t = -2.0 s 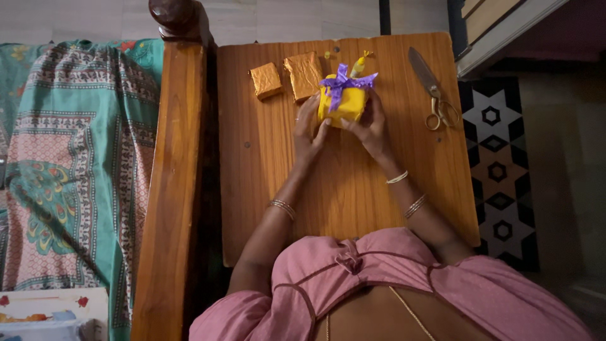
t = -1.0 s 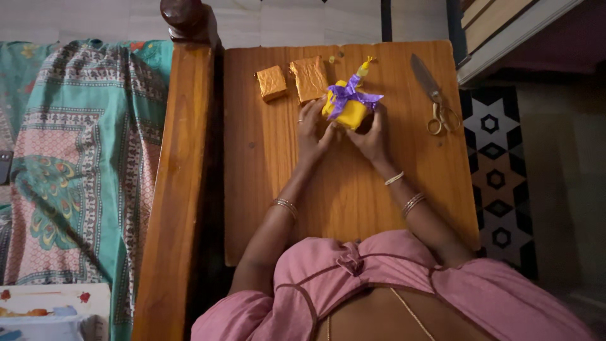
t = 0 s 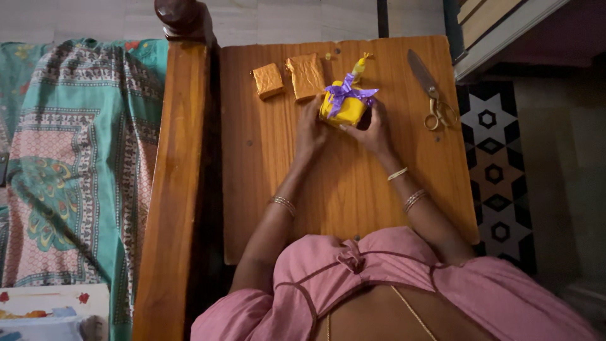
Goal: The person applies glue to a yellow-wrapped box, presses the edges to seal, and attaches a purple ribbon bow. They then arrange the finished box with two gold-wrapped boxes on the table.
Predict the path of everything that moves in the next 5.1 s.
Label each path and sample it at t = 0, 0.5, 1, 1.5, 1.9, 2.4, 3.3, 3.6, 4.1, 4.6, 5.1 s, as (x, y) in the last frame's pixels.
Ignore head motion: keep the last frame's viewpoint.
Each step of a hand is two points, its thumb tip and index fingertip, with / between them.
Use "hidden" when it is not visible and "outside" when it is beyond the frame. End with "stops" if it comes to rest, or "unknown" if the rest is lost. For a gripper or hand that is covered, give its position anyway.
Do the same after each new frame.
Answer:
small yellow glue bottle: (358, 68) (358, 68) (358, 68) (358, 68) (358, 68) (358, 68) (364, 66) (362, 65) (362, 65) (361, 52) (360, 54)
left hand: (324, 123)/(320, 91) (347, 134)/(321, 90) stops
right hand: (342, 127)/(365, 95) (383, 109)/(381, 99) (373, 92)/(371, 90) (373, 99)/(371, 91) (374, 92)/(374, 89) (385, 92)/(383, 85) (361, 80)/(367, 53) (358, 79)/(361, 63) (358, 77)/(364, 63) (355, 60)/(363, 54) (374, 61)/(387, 38)

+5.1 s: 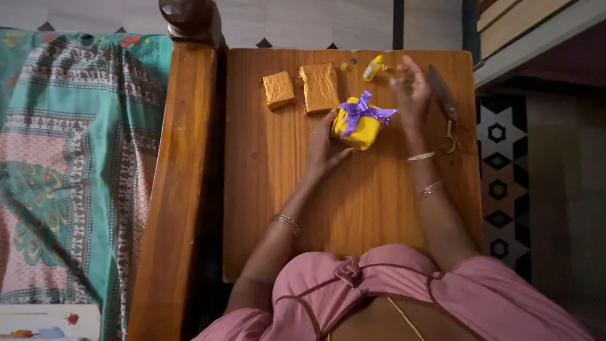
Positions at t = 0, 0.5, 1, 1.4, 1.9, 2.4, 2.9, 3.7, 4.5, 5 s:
small yellow glue bottle: (373, 68) (373, 68) (373, 68) (373, 68) (373, 68) (373, 66) (375, 63) (377, 56) stops
left hand: (356, 151)/(335, 110) (356, 150)/(335, 112) (359, 151)/(335, 113) (357, 150)/(329, 108) (349, 133)/(321, 102) (378, 71)/(381, 42) (383, 66)/(384, 55) (385, 57)/(382, 48) (385, 61)/(386, 54) (385, 63)/(387, 57)
right hand: (387, 77)/(401, 56) (346, 70)/(348, 63) (347, 60)/(347, 65) (380, 44)/(380, 36) (383, 57)/(385, 51) (386, 57)/(385, 49) (385, 56)/(384, 48) (376, 60)/(391, 47) (383, 56)/(386, 48) (383, 58)/(384, 49)

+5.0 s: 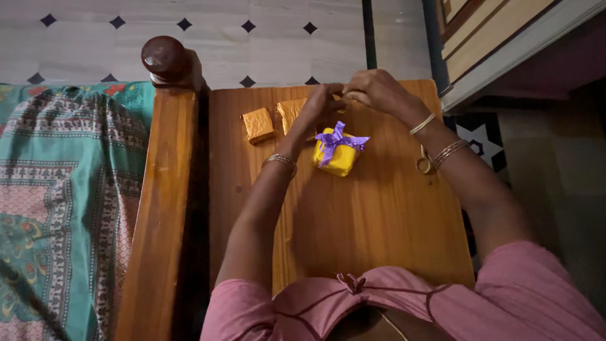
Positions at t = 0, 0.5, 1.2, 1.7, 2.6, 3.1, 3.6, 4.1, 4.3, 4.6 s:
small yellow glue bottle: (345, 99) (347, 100) (336, 79) (342, 87) (348, 82) (352, 86) (350, 82) (350, 89) stops
left hand: (349, 102)/(351, 97) (351, 102)/(350, 97) (342, 67)/(356, 53) (345, 77)/(353, 63) (362, 88)/(364, 59) (357, 94)/(358, 78) (356, 90)/(357, 75) (354, 94)/(354, 84) stops
right hand: (347, 99)/(347, 91) (348, 96)/(355, 91) (357, 65)/(360, 57) (353, 67)/(352, 58) (356, 66)/(363, 62) (353, 66)/(376, 74) (366, 68)/(365, 61) (364, 82)/(363, 74) (359, 79)/(371, 77) (354, 75)/(373, 79)

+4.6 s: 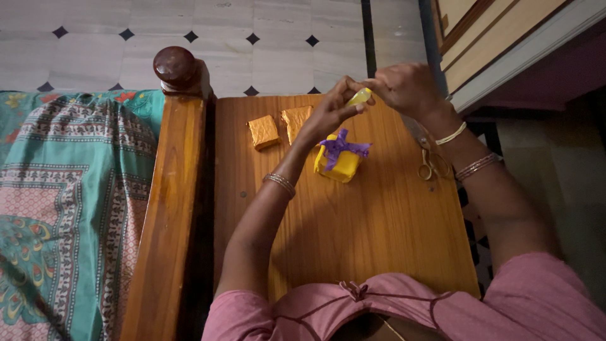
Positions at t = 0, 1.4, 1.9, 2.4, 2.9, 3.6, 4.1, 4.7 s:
left hand: (364, 103)/(363, 92) (300, 96)/(299, 91) (273, 88)/(273, 83) (274, 90)/(274, 85) (273, 86)/(273, 81) (279, 87)/(278, 82) stops
right hand: (366, 80)/(384, 85) (358, 91)/(357, 81) (349, 103)/(350, 87) (359, 116)/(361, 98) (364, 119)/(369, 120) (374, 113)/(374, 109) (410, 128)/(414, 123) (420, 134)/(426, 124)

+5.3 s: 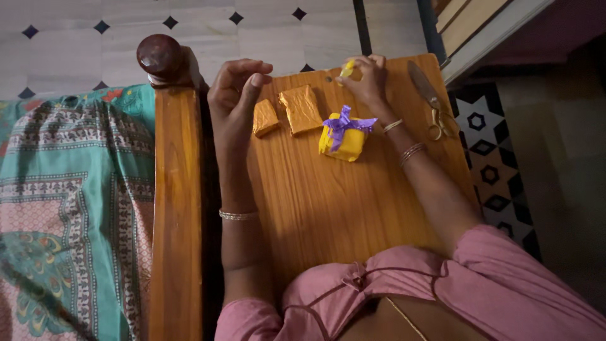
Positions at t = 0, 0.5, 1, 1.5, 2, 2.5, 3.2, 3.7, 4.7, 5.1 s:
yellow gift box with purple bow: (343, 137) (343, 137) (343, 137) (334, 140) (366, 124) (372, 120) (365, 127) (365, 127) (381, 116) (375, 118)
small gold-wrapped box: (264, 117) (264, 117) (264, 117) (264, 117) (264, 117) (264, 117) (264, 129) (272, 146) (285, 165) (285, 165)
small yellow glue bottle: (346, 71) (389, 65) stops
left hand: (261, 73)/(260, 65) (270, 77)/(267, 69) (266, 79)/(264, 70) (268, 83)/(267, 74) (266, 83)/(266, 75) (263, 84)/(263, 74) (259, 84)/(259, 72) (256, 83)/(256, 70) (319, 140)/(315, 77) (322, 133)/(312, 69)
right hand: (339, 79)/(349, 65) (379, 70)/(394, 59) (388, 82)/(406, 50) (340, 164)/(342, 107) (367, 142)/(385, 83) (373, 134)/(383, 81) (271, 141)/(247, 100) (285, 157)/(262, 129) (381, 133)/(383, 71) (372, 135)/(370, 78)

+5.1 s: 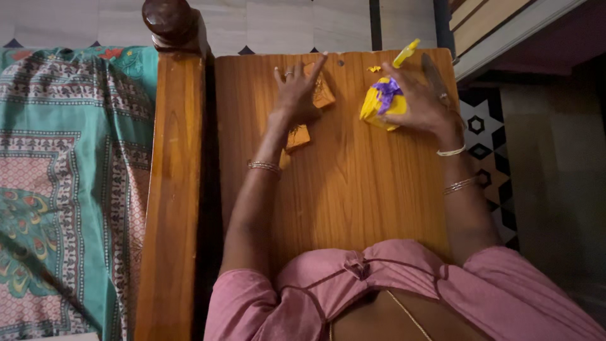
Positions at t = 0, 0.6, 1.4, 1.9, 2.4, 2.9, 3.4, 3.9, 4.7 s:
yellow gift box with purple bow: (384, 103) (348, 119) (345, 116) (345, 116) (345, 116) (344, 118) (341, 115) stops
small gold-wrapped box: (297, 136) (297, 136) (297, 136) (296, 126) (298, 126) (295, 122) (297, 122) (301, 119) (308, 118)
large gold-wrapped box: (318, 88) (328, 72) (409, 108) (388, 112) (385, 119) (389, 115) (396, 110) (396, 110) (392, 116)
left hand: (328, 115)/(325, 47) (344, 113)/(334, 27) (349, 138)/(363, 78) (297, 148)/(287, 102) (301, 147)/(291, 97) (298, 143)/(290, 90) (302, 141)/(292, 91) stops
right hand: (379, 121)/(384, 62) (362, 126)/(372, 62) (418, 119)/(430, 95) (398, 118)/(407, 99) (380, 144)/(393, 95) (354, 148)/(352, 86) (352, 137)/(338, 83) (403, 118)/(404, 73) (384, 153)/(381, 92)

